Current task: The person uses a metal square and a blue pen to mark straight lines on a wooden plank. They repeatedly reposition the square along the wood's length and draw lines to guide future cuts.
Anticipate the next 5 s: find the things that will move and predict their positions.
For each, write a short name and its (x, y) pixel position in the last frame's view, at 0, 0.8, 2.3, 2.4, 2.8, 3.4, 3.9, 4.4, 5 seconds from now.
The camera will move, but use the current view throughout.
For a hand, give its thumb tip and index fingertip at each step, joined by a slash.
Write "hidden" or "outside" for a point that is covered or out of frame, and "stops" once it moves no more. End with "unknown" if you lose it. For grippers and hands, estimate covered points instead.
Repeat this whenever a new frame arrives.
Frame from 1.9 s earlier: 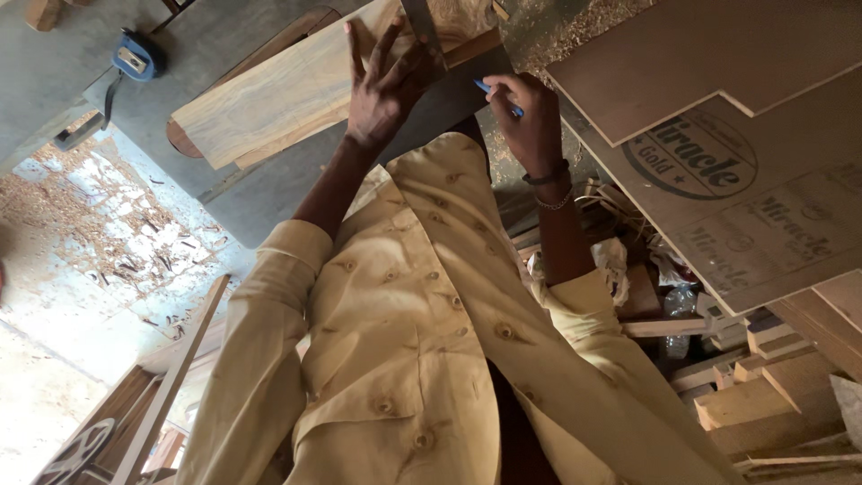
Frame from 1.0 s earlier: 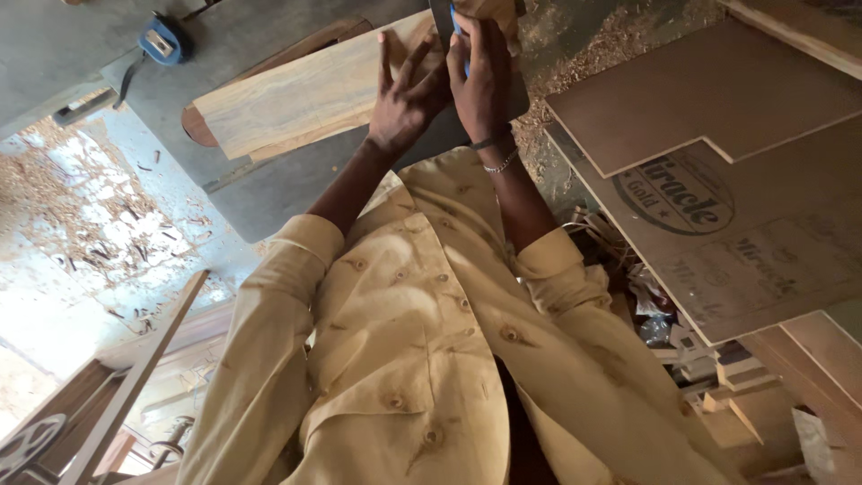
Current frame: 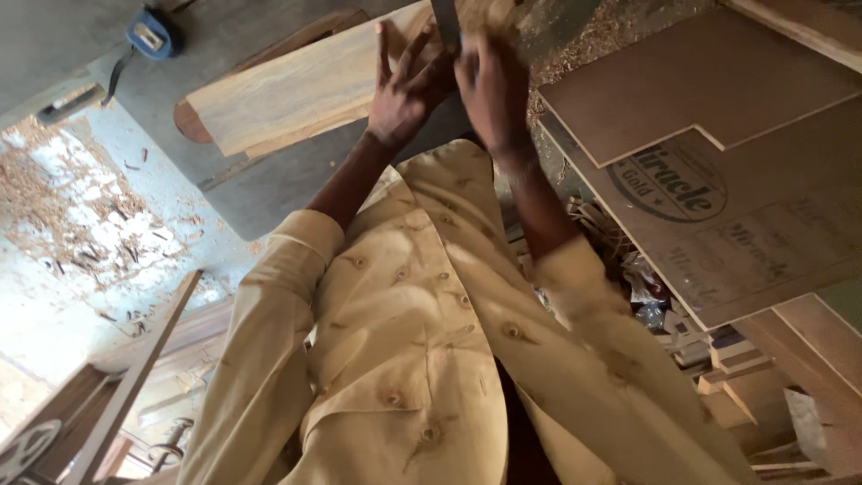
metal try square: (447, 24) (453, 43) hidden hidden hidden hidden (424, 24) (400, 125) (413, 124)
blue pen: (509, 97) (555, 138) (549, 53) (545, 43) (531, 22) (552, 82) (568, 129) (576, 94) outside
pale wooden plank with dark knot: (339, 78) (339, 78) (339, 78) (339, 78) (339, 78) (339, 78) (339, 78) (339, 78) (386, 51)
left hand: (442, 85)/(461, 65) (447, 81)/(460, 61) (497, 60)/(516, 39) (496, 61)/(517, 37) (492, 64)/(513, 46) (485, 60)/(511, 39) (439, 40)/(440, 20) (365, 123)/(372, 125) (397, 127)/(379, 147)
right hand: (465, 58)/(471, 47) (553, 133)/(554, 123) (544, 50)/(552, 35) (534, 33)/(547, 17) (514, 2)/outside (530, 50)/(534, 45) (557, 123)/(557, 112) (541, 87)/(556, 53) (500, 52)/outside

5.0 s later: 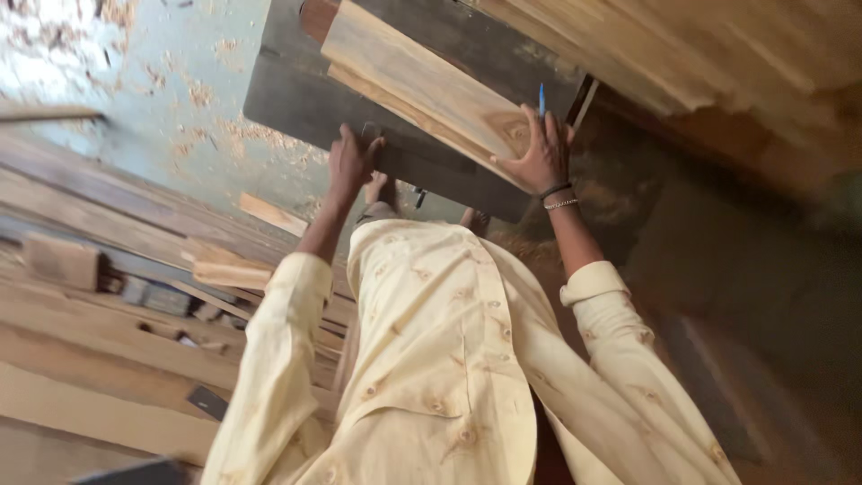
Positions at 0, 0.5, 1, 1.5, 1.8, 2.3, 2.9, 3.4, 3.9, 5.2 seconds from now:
metal try square: (397, 150) (400, 140) (394, 134) (391, 128) (390, 132) (392, 123) (356, 161) (234, 90) (285, 101) (457, 127)
blue pen: (541, 104) (595, 111) (679, 124) outside outside outside (722, 244) (477, 164) (427, 128) (516, 214)
pale wooden plank with dark knot: (431, 89) (465, 117) (610, 89) outside outside outside hidden hidden hidden hidden
golden-brown wooden plank: (411, 117) (411, 117) (411, 117) (411, 117) (411, 117) (411, 117) (411, 117) (383, 127) (381, 136) (462, 72)
left hand: (385, 140)/(358, 140) (396, 137)/(373, 139) (394, 134)/(367, 139) (393, 127)/(365, 134) (394, 132)/(366, 138) (400, 120)/(372, 124) (326, 175)/(321, 166) (247, 112)/(259, 102) (258, 137)/(263, 112) (432, 101)/(461, 88)
right hand: (494, 161)/(525, 107) (543, 171)/(530, 176) (650, 207)/(675, 148) outside outside outside (707, 210)/(736, 179) (445, 158)/(487, 126) (402, 158)/(420, 107) (513, 205)/(513, 206)

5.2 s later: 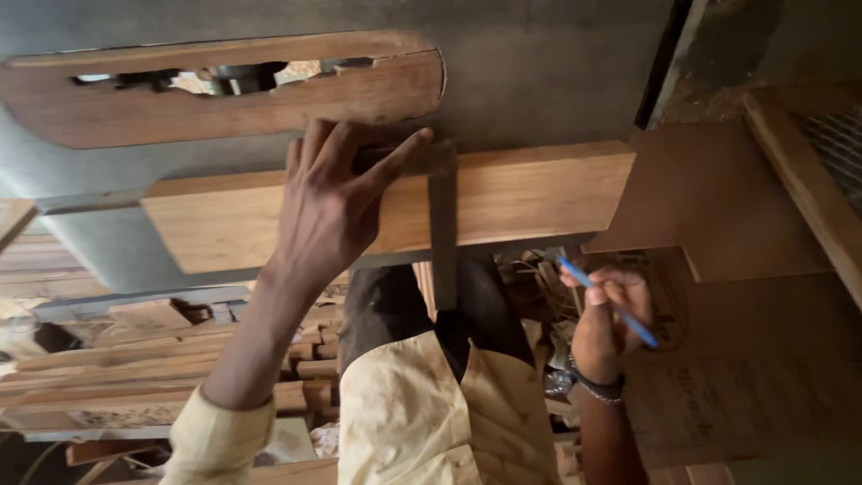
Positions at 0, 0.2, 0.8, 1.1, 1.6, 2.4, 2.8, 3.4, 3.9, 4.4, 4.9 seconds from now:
metal try square: (443, 216) (442, 231) (535, 211) (544, 199) (553, 195) (551, 184) (552, 181) (547, 178) (544, 181) (548, 177) (552, 176)
blue pen: (607, 302) (597, 303) (612, 271) (597, 263) (591, 257) (590, 251) (586, 248) (575, 248) (576, 238) (598, 267) (585, 264)
left hand: (379, 166)/(427, 128) (386, 194)/(437, 157) (477, 198)/(539, 152) (487, 180)/(543, 150) (498, 182)/(542, 146) (504, 173)/(543, 136) (504, 172)/(544, 133) (496, 164)/(542, 129) (491, 166)/(537, 128) (502, 167)/(541, 128) (508, 166)/(543, 130)
right hand: (597, 290)/(600, 277) (587, 291)/(595, 278) (617, 276)/(613, 231) (598, 272)/(600, 227) (587, 261)/(592, 217) (586, 259)/(592, 214) (579, 256)/(586, 213) (568, 245)/(576, 204) (568, 240)/(580, 200) (599, 270)/(609, 232) (582, 270)/(595, 233)

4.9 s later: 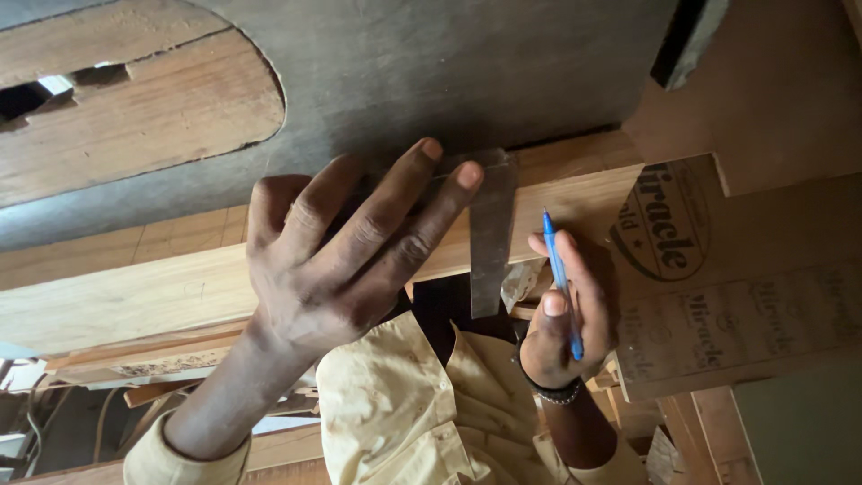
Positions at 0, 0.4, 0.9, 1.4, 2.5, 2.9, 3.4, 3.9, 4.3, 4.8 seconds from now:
metal try square: (490, 225) (494, 224) (492, 225) (489, 220) (483, 210) (486, 207) (442, 252) (549, 245) (556, 240) (561, 238)
blue pen: (563, 283) (561, 289) (546, 279) (544, 303) (518, 289) (547, 326) (660, 302) (631, 294) (643, 300) (643, 290)
left hand: (436, 216)/(468, 169) (436, 212)/(472, 172) (440, 217)/(473, 174) (421, 202)/(468, 164) (415, 199)/(461, 143) (415, 187)/(461, 142) (361, 227)/(397, 203) (470, 223)/(528, 197) (484, 210)/(530, 190) (483, 204)/(534, 190)
right hand: (558, 297)/(573, 238) (557, 303)/(569, 240) (541, 299)/(546, 227) (534, 305)/(532, 250) (510, 286)/(520, 232) (544, 318)/(537, 280) (655, 309)/(671, 256) (623, 309)/(645, 250) (642, 327)/(654, 254) (656, 334)/(659, 259)

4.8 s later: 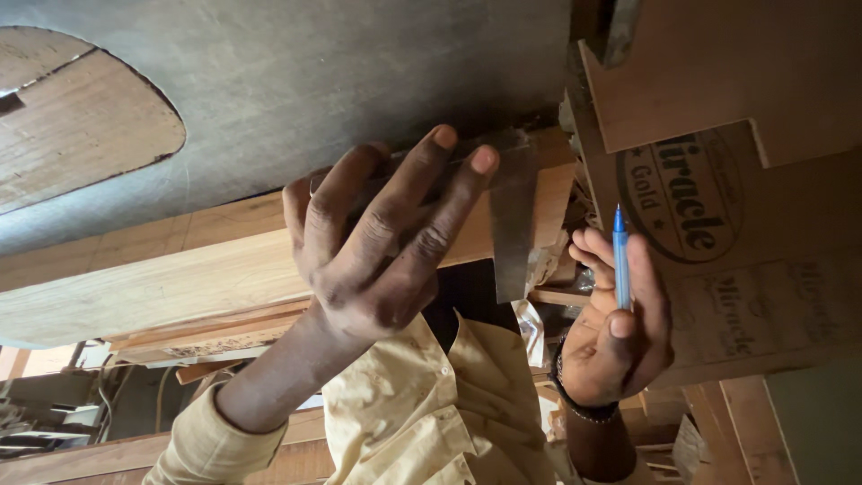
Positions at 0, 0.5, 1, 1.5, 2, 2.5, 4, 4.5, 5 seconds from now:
metal try square: (513, 207) (513, 205) (520, 206) (514, 205) (511, 206) (514, 206) (68, 390) (102, 361) (158, 322)
blue pen: (621, 269) (603, 265) (558, 269) (537, 302) (535, 316) (541, 335) outside outside (37, 287)
left hand: (436, 174)/(481, 157) (438, 188)/(484, 142) (446, 190)/(494, 148) (441, 188)/(497, 147) (433, 185)/(483, 143) (430, 181)/(487, 140) (60, 401)/(121, 343) (5, 475)/(78, 428) (145, 381)/(85, 372)
right hand: (632, 316)/(642, 238) (608, 313)/(622, 240) (549, 278)/(568, 226) (530, 305)/(548, 252) (526, 312)/(542, 261) (542, 329)/(547, 286) (60, 440)/outside (87, 380)/(79, 352) (117, 321)/(99, 298)

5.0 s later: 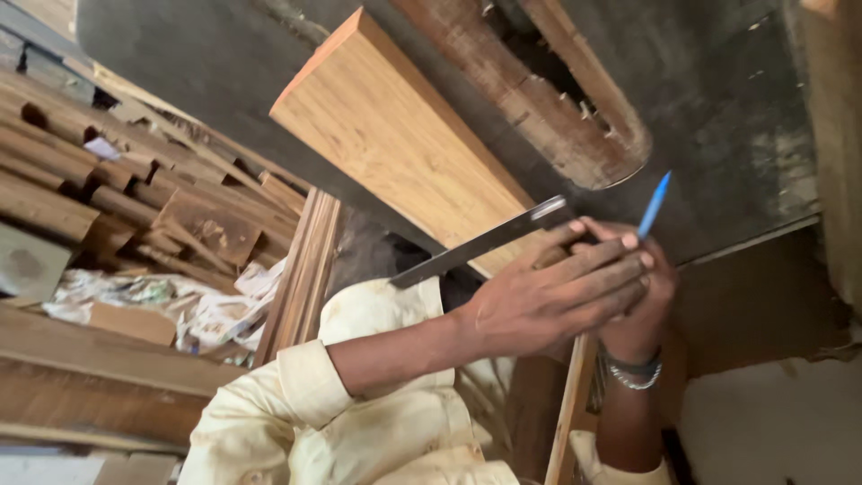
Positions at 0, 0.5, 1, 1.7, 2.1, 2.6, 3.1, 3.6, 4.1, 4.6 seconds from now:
metal try square: (498, 236) (508, 216) (504, 220) (505, 224) (504, 222) (508, 213) (501, 215) (504, 208) (524, 210) (510, 211)
blue pen: (652, 213) (667, 251) (663, 256) (663, 265) (669, 267) (669, 257) (665, 258) (698, 297) (620, 217) (661, 178)
left hand: (591, 307)/(634, 289) (604, 266)/(633, 241) (605, 268)/(626, 243) (596, 265)/(621, 243) (597, 261)/(621, 236) (593, 256)/(618, 228) (586, 252)/(615, 227) (592, 255)/(613, 228) (589, 257)/(614, 240) (586, 255)/(609, 231)
right hand: (584, 245)/(593, 221) (600, 258)/(628, 232) (612, 261)/(625, 238) (605, 269)/(626, 245) (610, 271)/(629, 245) (606, 260)/(633, 235) (605, 262)/(627, 238) (748, 329)/(706, 244) (607, 184)/(600, 193) (633, 161)/(650, 160)

